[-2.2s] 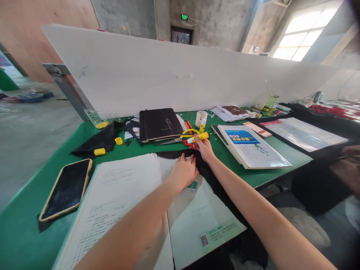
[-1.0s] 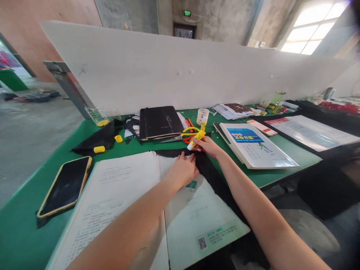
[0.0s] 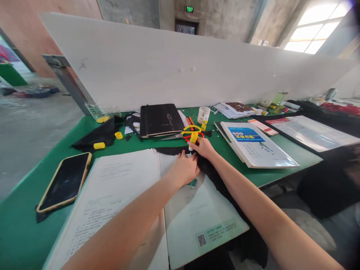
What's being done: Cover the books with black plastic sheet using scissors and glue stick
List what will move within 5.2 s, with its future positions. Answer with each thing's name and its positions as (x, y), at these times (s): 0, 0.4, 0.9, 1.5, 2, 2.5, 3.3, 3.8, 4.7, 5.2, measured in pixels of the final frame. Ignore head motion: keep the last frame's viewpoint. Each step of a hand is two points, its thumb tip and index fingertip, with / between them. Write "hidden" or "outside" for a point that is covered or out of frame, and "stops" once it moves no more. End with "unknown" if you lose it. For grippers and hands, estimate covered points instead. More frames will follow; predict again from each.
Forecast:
yellow glue stick: (193, 140) (197, 136) (193, 140) (197, 139) (198, 138) (194, 139) (204, 131) (218, 130) (198, 134) (194, 137)
left hand: (197, 166)/(198, 157) (197, 165)/(198, 157) (197, 165)/(197, 158) (197, 165)/(197, 157) (197, 165)/(197, 157) (197, 165)/(198, 159) (197, 164)/(198, 158) (195, 163)/(196, 158) (197, 162)/(197, 159) (180, 154)/(179, 150)
right hand: (189, 143)/(192, 145) (192, 137)/(192, 140) (188, 143)/(193, 146) (191, 140)/(194, 144) (193, 138)/(196, 144) (190, 140)/(193, 144) (201, 130)/(200, 136) (216, 124)/(213, 134) (195, 130)/(195, 134) (193, 134)/(192, 136)

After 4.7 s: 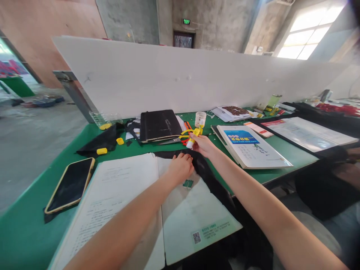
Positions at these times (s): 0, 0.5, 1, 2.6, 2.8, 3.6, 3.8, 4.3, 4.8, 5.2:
yellow glue stick: (193, 137) (191, 140) (193, 139) (213, 148) (214, 155) stops
black plastic sheet: (211, 178) (207, 177) (208, 178) (212, 179) (213, 179) (216, 190) (215, 194) (214, 194) (214, 194) (216, 197)
left hand: (193, 164)/(193, 161) (177, 157)/(177, 153) (171, 162)/(169, 154) (172, 164)/(173, 159) (172, 164)/(174, 160) (173, 165)/(174, 160) (173, 164)/(173, 160) (174, 166)/(177, 162) outside/(233, 229) outside/(233, 232)
right hand: (191, 134)/(191, 137) (189, 137)/(189, 140) (193, 133)/(193, 137) (216, 138)/(218, 134) unknown

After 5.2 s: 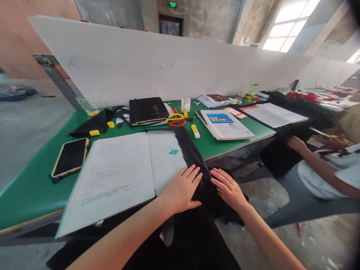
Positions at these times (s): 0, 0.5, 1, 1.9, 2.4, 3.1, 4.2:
left hand: (202, 204)/(203, 175) (199, 201)/(200, 179) (179, 181)/(176, 186) (192, 193)/(195, 193) (209, 173)/(208, 184) (203, 171)/(204, 186) (201, 171)/(207, 187)
right hand: (217, 185)/(209, 178) (212, 180)/(204, 177) (206, 171)/(207, 169) (203, 166)/(203, 168) (205, 165)/(205, 171) (205, 164)/(208, 173) (203, 125)/(206, 129)

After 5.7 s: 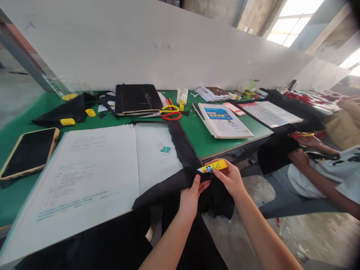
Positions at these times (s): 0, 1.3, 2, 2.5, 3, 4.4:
yellow glue stick: (213, 167) (217, 171) (241, 157) (214, 162) (218, 170) (203, 143)
right hand: (213, 170)/(211, 164) (216, 177)/(211, 171) (237, 158)/(240, 154) (215, 168)/(214, 158) (218, 177)/(215, 168) (205, 171)/(209, 170)

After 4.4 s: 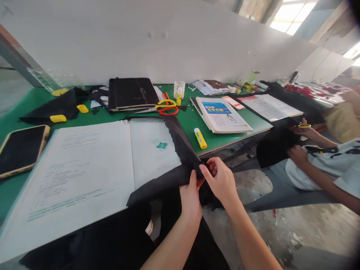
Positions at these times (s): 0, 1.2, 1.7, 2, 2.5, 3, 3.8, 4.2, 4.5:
left hand: (196, 170)/(197, 168) (196, 169)/(193, 170) (178, 172)/(186, 185) (175, 177)/(178, 192) (187, 184)/(189, 184) (198, 195)/(201, 188) (184, 172)/(192, 160) (180, 173)/(191, 162) (183, 174)/(191, 164)
right hand: (202, 167)/(206, 165) (194, 167)/(197, 171) (197, 160)/(199, 170) (195, 162)/(195, 171) (204, 159)/(206, 149) (196, 178)/(189, 160) (202, 172)/(200, 171) (208, 185)/(202, 184) (213, 189)/(207, 184)

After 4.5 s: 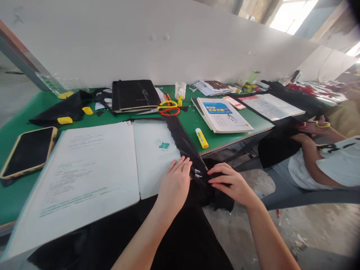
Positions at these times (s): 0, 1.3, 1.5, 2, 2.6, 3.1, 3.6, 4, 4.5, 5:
left hand: (185, 172)/(193, 163) (197, 193)/(196, 189) (201, 199)/(199, 185) (188, 193)/(196, 185) (170, 171)/(172, 163) (166, 168)/(168, 163) (165, 167)/(165, 161) (179, 176)/(179, 177) (200, 164)/(199, 181) (195, 166)/(197, 182)
right hand: (214, 187)/(209, 183) (212, 179)/(204, 180) (213, 178)/(205, 179) (209, 174)/(204, 174) (203, 166)/(202, 164) (202, 163)/(201, 163) (199, 160)/(200, 168) stops

